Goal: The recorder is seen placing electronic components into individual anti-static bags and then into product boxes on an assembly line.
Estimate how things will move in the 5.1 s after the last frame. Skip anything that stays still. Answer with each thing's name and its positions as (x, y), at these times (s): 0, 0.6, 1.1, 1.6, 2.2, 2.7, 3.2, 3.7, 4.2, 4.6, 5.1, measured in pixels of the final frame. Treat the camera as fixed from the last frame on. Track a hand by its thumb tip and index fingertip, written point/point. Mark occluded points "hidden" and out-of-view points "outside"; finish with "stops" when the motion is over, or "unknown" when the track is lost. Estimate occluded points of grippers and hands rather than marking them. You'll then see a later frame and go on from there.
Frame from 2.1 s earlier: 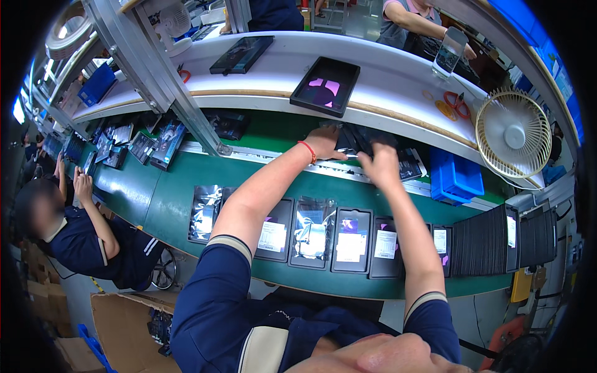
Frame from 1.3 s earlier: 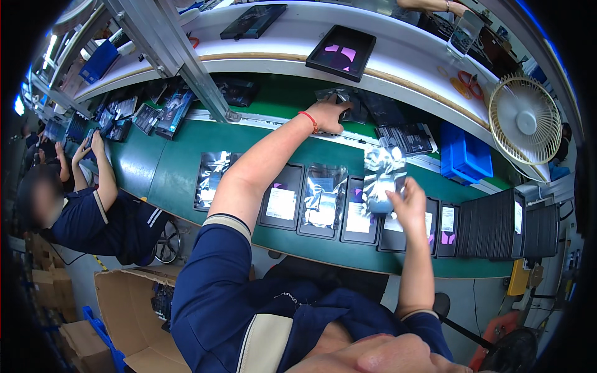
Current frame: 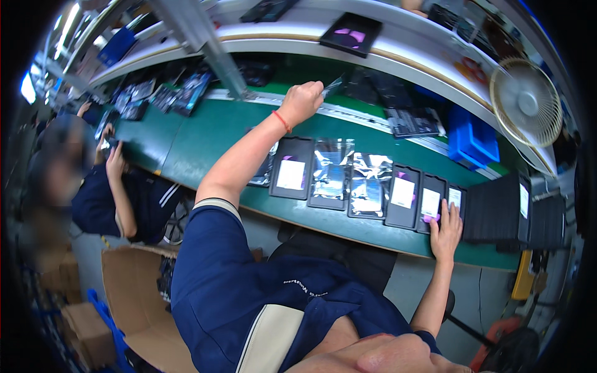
black tray with bagged component: (264, 168) (264, 168) (240, 154) (198, 146) (198, 146) (198, 146) (198, 146) hidden hidden hidden hidden
black box tray: (292, 168) (289, 191) (278, 175) (231, 148) (224, 149) stops
black box tray: (330, 177) (330, 177) (330, 177) (330, 177) (330, 177) (330, 177) (330, 177) (330, 177) (330, 177) (330, 177) (253, 155)
black box tray: (368, 189) (368, 189) (368, 189) (368, 189) (368, 189) (368, 189) (368, 189) (368, 189) (368, 189) (368, 189) (287, 168)
black box tray: (403, 197) (403, 197) (403, 197) (342, 178) (332, 184) (332, 184) (332, 184) (336, 181) (337, 180) (336, 179) (319, 180)
black box tray: (430, 203) (427, 200) (427, 202) (378, 182) (371, 186) (371, 186) (371, 186) (371, 186) (371, 186) (371, 186) (357, 186)
black box tray: (454, 207) (452, 203) (452, 206) (410, 195) (406, 191) (406, 191) (406, 191) (406, 191) (406, 191) (406, 191) (392, 192)
silver anti-static bag: (332, 170) (332, 170) (332, 170) (332, 170) (332, 170) (332, 170) (332, 170) (332, 170) (332, 170) (332, 170) (254, 146)
silver anti-static bag: (331, 88) (292, 164) (278, 163) (231, 145) (224, 146) stops
silver anti-static bag: (370, 183) (370, 183) (370, 183) (370, 183) (370, 183) (370, 183) (370, 183) (370, 183) (370, 183) (370, 183) (289, 159)
silver anti-static bag: (361, 86) (361, 86) (361, 86) (361, 86) (361, 86) (366, 94) (340, 145) (340, 164) (340, 163) (339, 164) (320, 171)
silver anti-static bag: (391, 91) (391, 91) (391, 91) (391, 91) (383, 91) (398, 106) (370, 178) (372, 182) (372, 182) (372, 182) (358, 178)
silver anti-static bag: hidden hidden hidden hidden hidden hidden (387, 87) (387, 87) (383, 88) (411, 181) (394, 180)
left hand: (317, 96)/(315, 96) (296, 230)/(295, 180) (292, 205)/(285, 177) (241, 177)/(235, 161) (348, 100)/(329, 88) (369, 90)/(360, 75) (337, 148)/(330, 116) (336, 187)/(339, 169) (343, 190)/(339, 170) (343, 195)/(344, 180) (291, 176)/(262, 150)
right hand: (434, 220)/(446, 202) (432, 216)/(441, 199) (429, 217)/(439, 200) (373, 198)/(395, 182) (383, 103)/(404, 92) (400, 107)/(416, 91) (371, 196)/(383, 179) (382, 117)/(395, 107) (394, 100)/(395, 96) (407, 204)/(415, 193) (370, 229)/(389, 190)

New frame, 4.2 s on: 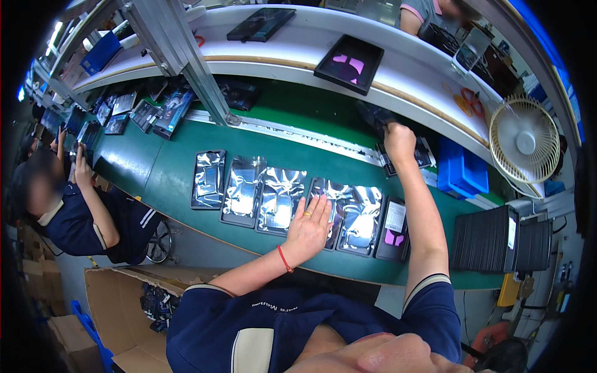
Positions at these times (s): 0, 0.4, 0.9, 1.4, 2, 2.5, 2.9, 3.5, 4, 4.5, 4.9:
black box tray: (209, 179) (209, 179) (204, 183) (163, 160) (176, 216) (176, 216) (176, 216) hidden hidden hidden hidden
black box tray: (243, 193) (243, 193) (238, 186) (181, 162) (179, 170) stops
black box tray: (280, 203) (280, 203) (272, 205) (205, 171) (204, 177) stops
black box tray: (325, 214) (324, 214) (307, 215) (233, 186) stops
black box tray: (359, 223) (359, 223) (345, 221) (268, 193) stops
black box tray: (394, 229) (394, 229) (380, 229) (314, 211) stops
silver anti-static bag: (243, 186) (243, 186) (239, 179) (184, 156) (179, 165) stops
silver anti-static bag: (209, 177) (209, 177) (205, 180) (165, 158) (179, 215) (179, 215) (179, 215) hidden hidden hidden hidden
silver anti-static bag: (282, 198) (282, 198) (274, 196) (207, 165) (205, 172) stops
silver anti-static bag: (330, 203) (330, 204) (309, 208) (235, 180) stops
silver anti-static bag: (361, 217) (361, 217) (347, 213) (267, 182) stops
silver anti-static bag: (378, 118) (400, 218) (383, 218) (315, 207) stops
black box tray: hidden hidden hidden (513, 241) (508, 235) (508, 230) (516, 232) (394, 231) (394, 231) (374, 224) (353, 227)
black box tray: hidden hidden hidden hidden hidden hidden hidden (508, 238) (537, 231) (414, 227) (390, 227)
left hand: (331, 224)/(327, 204) (331, 230)/(333, 215) (278, 209)/(248, 180) (195, 171)/(179, 155) (463, 277)/(481, 229) (477, 264)/(492, 223) (467, 247)/(481, 215) (465, 246)/(476, 218) (485, 268)/(500, 228) (379, 258)/(383, 227) (356, 229)/(361, 201)
right hand: (387, 130)/(388, 125) (395, 237)/(402, 226) (357, 262)/(378, 224) (351, 229)/(374, 204) (496, 248)/(497, 258) (498, 243)/(498, 251) (495, 255)/(498, 266) (494, 247)/(498, 259) (525, 251)/(519, 266) (396, 238)/(402, 246) (377, 145)/(386, 127)

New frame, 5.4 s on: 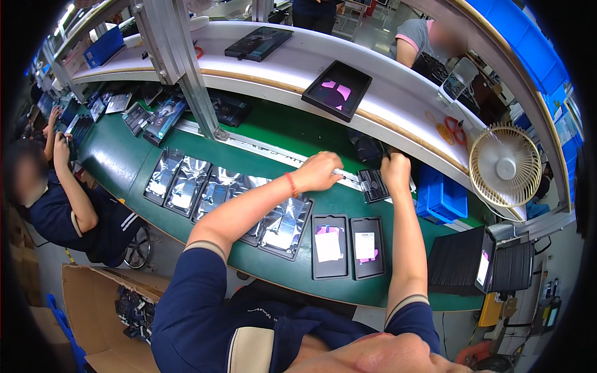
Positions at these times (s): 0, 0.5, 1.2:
silver anti-static bag: (371, 149) (368, 244) (370, 246)
left hand: (340, 177)/(341, 167) (376, 165)/(366, 136) (359, 155)/(366, 144)
right hand: (385, 159)/(385, 150) (352, 282)/(369, 257) (341, 279)/(363, 251)

